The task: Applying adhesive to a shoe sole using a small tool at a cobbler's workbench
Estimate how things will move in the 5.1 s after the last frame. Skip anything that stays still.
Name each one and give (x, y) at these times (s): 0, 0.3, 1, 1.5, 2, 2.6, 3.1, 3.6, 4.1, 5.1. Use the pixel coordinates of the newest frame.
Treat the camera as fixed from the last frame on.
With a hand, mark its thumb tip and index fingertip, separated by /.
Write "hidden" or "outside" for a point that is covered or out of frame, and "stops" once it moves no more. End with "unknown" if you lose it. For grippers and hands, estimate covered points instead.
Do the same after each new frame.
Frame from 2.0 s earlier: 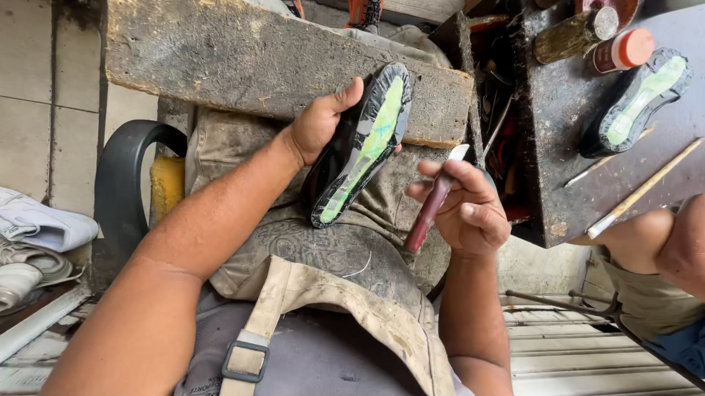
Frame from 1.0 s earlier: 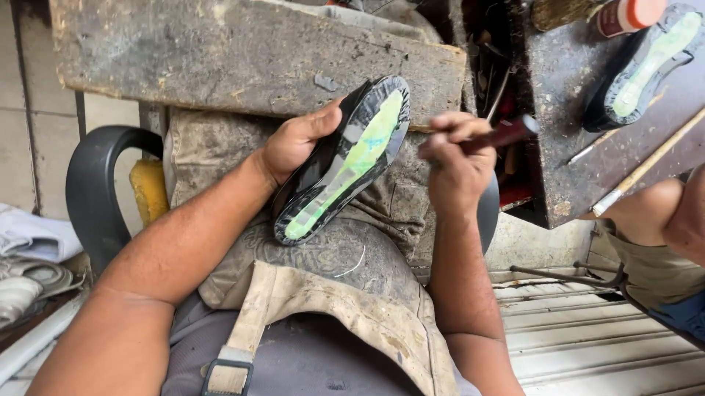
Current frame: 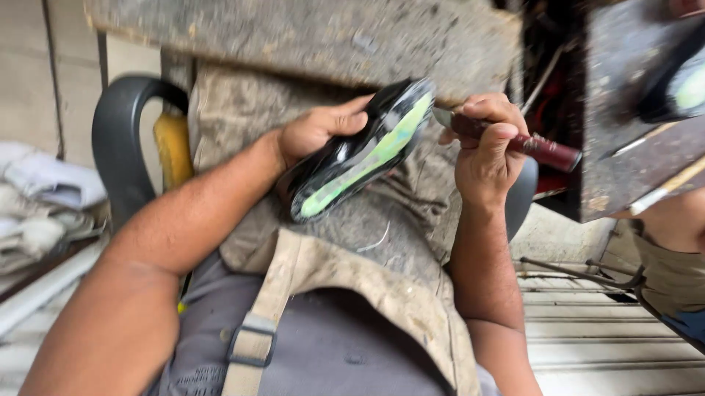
black shoe with green underside: (363, 152) (360, 152) (356, 159) (352, 160) (350, 161) (349, 159) (347, 160) (347, 159) (347, 162) (378, 148)
knife with dark red handle: (511, 140) (443, 167) (447, 163) (439, 171) (434, 163) (439, 152) (435, 153) (434, 153) (429, 159) (442, 205)
left hand: (366, 115)/(391, 106) (358, 127)/(364, 138) (358, 137)/(359, 143) (352, 135)/(356, 137) (351, 139)/(357, 138) (352, 137)/(360, 135) (351, 138)/(359, 135) (353, 137)/(359, 134) (354, 139)/(360, 138) (368, 131)/(374, 130)
right hand: (517, 128)/(471, 114) (396, 151)/(407, 143) (398, 149)/(404, 149) (391, 156)/(398, 156) (387, 152)/(398, 150) (400, 142)/(409, 137) (396, 143)/(405, 140) (396, 143)/(404, 140) (389, 147)/(400, 144) (382, 188)/(391, 198)

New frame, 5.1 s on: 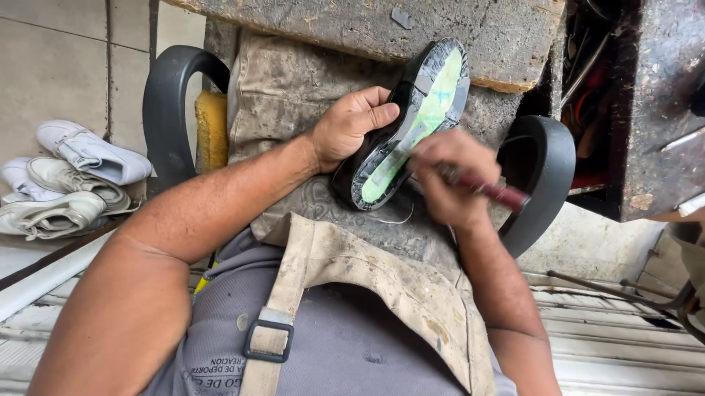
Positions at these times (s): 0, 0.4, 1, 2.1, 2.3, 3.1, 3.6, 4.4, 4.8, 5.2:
knife with dark red handle: (471, 181) (447, 204) (460, 200) (471, 190) (481, 219) (411, 235) (425, 213) (468, 197) (464, 180) (512, 185)
left hand: (399, 108)/(404, 109) (401, 109)/(404, 108) (411, 108)/(413, 105) (413, 103)/(414, 100) (414, 97)/(411, 95) (416, 104)/(411, 104) (407, 113)/(405, 107) (402, 118)/(401, 108) (407, 120)/(406, 110) (375, 221)/(396, 114)
right hand: (410, 164)/(419, 173) (392, 173)/(396, 182) (409, 162)/(406, 180) (424, 152)/(426, 164) (439, 198)/(438, 206) (391, 213)/(406, 228) (389, 200)/(417, 207) (423, 158)/(426, 176) (407, 151)/(426, 161) (471, 157)/(484, 155)

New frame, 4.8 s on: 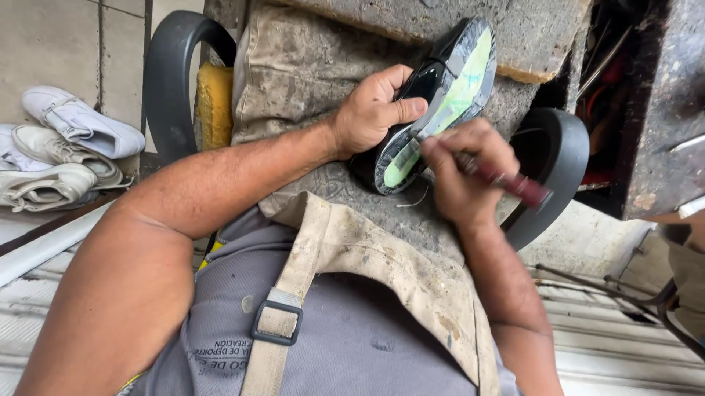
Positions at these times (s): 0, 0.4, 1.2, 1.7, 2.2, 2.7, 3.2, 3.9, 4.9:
black shoe with green underside: (432, 108) (441, 113) (471, 62) (473, 65) (473, 65) (478, 66) (484, 59) (484, 56) (476, 54)
knife with dark red handle: (485, 171) (532, 178) (480, 155) (498, 147) (525, 118) (501, 149) (510, 128) (528, 113) (556, 100)
left hand: (425, 104)/(424, 94) (389, 207)/(417, 97) (427, 117)/(424, 74) (407, 119)/(408, 106) (418, 121)/(410, 106) (403, 112)/(403, 106) (405, 107)/(400, 107) (412, 112)/(409, 106) (407, 113)/(410, 99)
right hand: (427, 136)/(447, 148) (493, 147)/(505, 145) (434, 108)/(446, 114) (446, 100)/(454, 113) (485, 81)/(494, 86) (449, 102)/(454, 112) (438, 98)/(455, 102) (453, 81)/(467, 84) (517, 53)/(521, 61)

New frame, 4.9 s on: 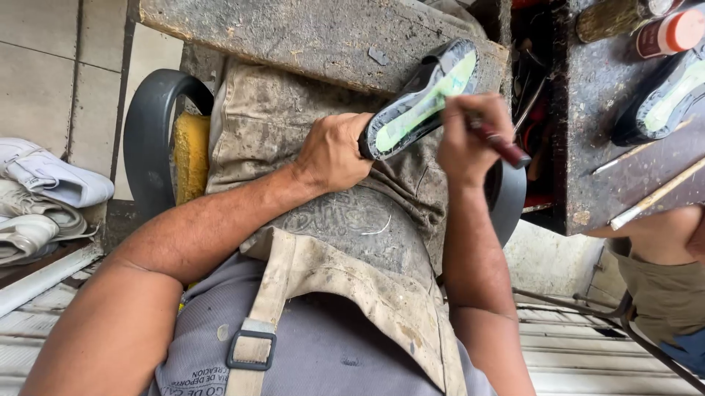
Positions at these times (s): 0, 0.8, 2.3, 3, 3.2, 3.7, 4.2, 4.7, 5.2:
black shoe with green underside: (422, 101) (409, 130) (415, 111) (385, 145) stops
knife with dark red handle: (489, 135) (475, 145) (479, 164) (478, 134) (486, 127) (466, 141) (456, 163) (452, 166) (417, 199)
left hand: (369, 150)/(371, 138) (414, 5)/(416, 53) outside/(446, 35) (406, 111)/(419, 116) (409, 106)/(420, 111) (410, 102)/(421, 113) (412, 99)/(419, 108) (415, 104)/(417, 110) (395, 108)/(403, 128)
right hand: (454, 99)/(457, 105) (440, 114)/(454, 114) (410, 168)/(420, 167) (439, 107)/(452, 110) (444, 101)/(454, 104) (427, 113)/(434, 118) (413, 122)/(419, 136) (410, 127)/(413, 148) (372, 162)/(376, 168)

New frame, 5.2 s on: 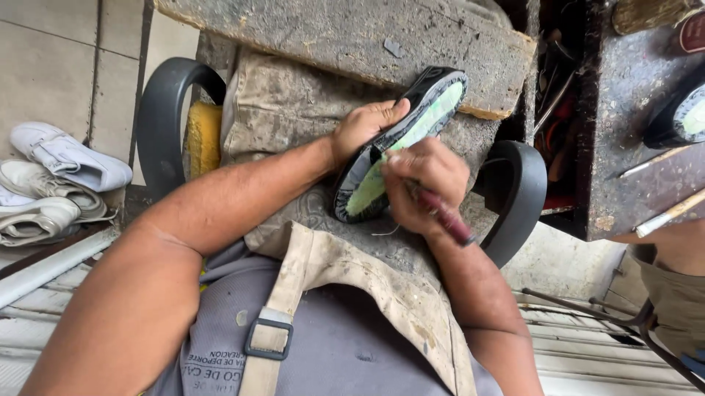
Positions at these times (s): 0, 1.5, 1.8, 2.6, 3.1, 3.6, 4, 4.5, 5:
black shoe with green underside: (399, 143) (403, 146) (404, 145) (402, 144) (389, 160) (396, 145) (398, 144) (407, 142) (393, 162)
knife with dark red handle: (430, 201) (474, 176) (459, 196) (447, 189) (470, 158) (483, 146) (474, 168) (478, 200) (444, 227)
left hand: (411, 103)/(418, 124) (415, 104)/(410, 128) (426, 104)/(419, 129) (414, 102)/(431, 112) (411, 89)/(429, 103) (420, 102)/(434, 104) (421, 95)/(433, 96) (417, 95)/(432, 116) (396, 121)/(418, 127)
right hand: (383, 160)/(388, 167) (424, 146)/(429, 150) (414, 146)/(412, 163) (396, 153)/(404, 161) (423, 123)/(428, 126) (416, 128)/(432, 129) (424, 124)/(432, 146) (414, 176)/(426, 177) (387, 200)/(391, 214)

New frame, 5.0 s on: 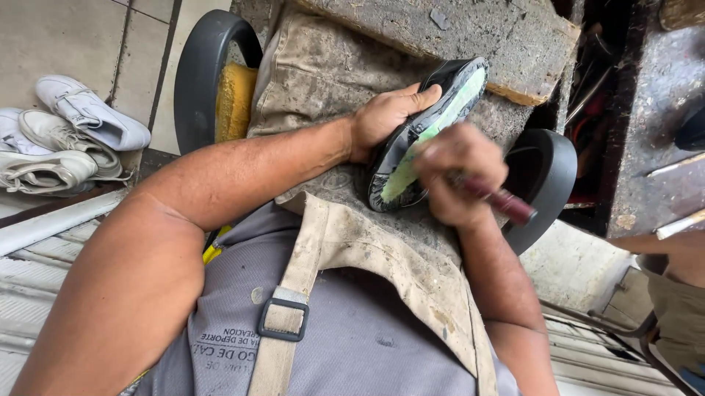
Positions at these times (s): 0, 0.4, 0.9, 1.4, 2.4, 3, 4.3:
black shoe with green underside: (426, 132) (422, 134) (423, 136) (423, 136) (450, 142) (450, 115) (462, 107)
knife with dark red handle: (483, 188) (471, 198) (473, 196) (455, 223) (551, 162) (520, 167) (570, 129)
left hand: (437, 87)/(454, 99) (437, 89)/(449, 105) (435, 93)/(415, 91) (441, 97)/(454, 106) (423, 217)/(465, 90) (443, 164)/(478, 75) (448, 155)/(488, 72)
right hand: (426, 159)/(429, 172) (408, 173)/(414, 181) (422, 161)/(428, 170) (392, 206)/(399, 215) (526, 133)/(538, 132) (464, 117)/(482, 122) (486, 106)/(510, 107)

